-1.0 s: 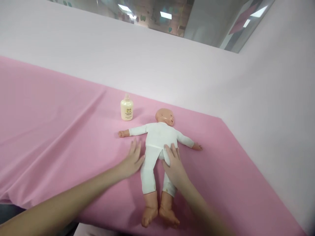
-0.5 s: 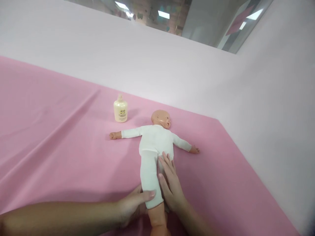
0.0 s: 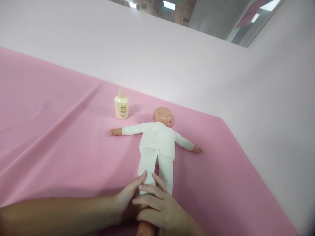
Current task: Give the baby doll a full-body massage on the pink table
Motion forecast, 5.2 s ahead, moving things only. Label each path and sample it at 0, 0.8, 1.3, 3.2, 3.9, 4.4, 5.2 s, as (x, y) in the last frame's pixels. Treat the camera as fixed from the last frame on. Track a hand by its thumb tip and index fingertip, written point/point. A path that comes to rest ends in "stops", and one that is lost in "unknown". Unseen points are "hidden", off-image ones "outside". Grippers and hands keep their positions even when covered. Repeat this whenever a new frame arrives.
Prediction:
left hand: (148, 169)/(160, 187) (152, 179)/(160, 188) (152, 175)/(159, 186) (148, 158)/(146, 151) (153, 167)/(142, 146) (146, 154)/(141, 136) (162, 117)/(156, 119)
right hand: (138, 233)/(137, 217) outside/(146, 216) (153, 231)/(143, 213) (169, 199)/(155, 211) (163, 173)/(157, 179) (200, 150)/(203, 145) (177, 156)/(179, 146)

